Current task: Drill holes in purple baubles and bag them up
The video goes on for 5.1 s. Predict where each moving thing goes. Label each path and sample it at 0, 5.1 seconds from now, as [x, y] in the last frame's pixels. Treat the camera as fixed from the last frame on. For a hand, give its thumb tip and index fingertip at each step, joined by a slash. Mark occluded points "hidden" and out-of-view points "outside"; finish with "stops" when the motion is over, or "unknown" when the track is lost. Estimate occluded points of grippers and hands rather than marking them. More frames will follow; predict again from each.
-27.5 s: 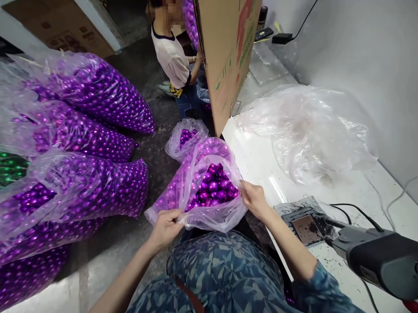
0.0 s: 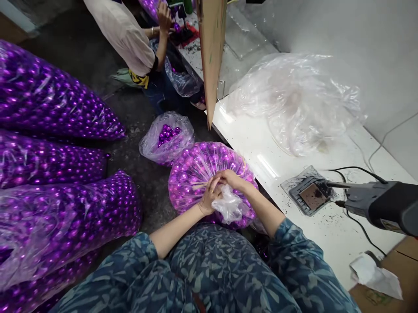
beige tie string: [206, 185] [213, 174]
right hand: [216, 182]/[215, 185] [203, 164]/[209, 173]

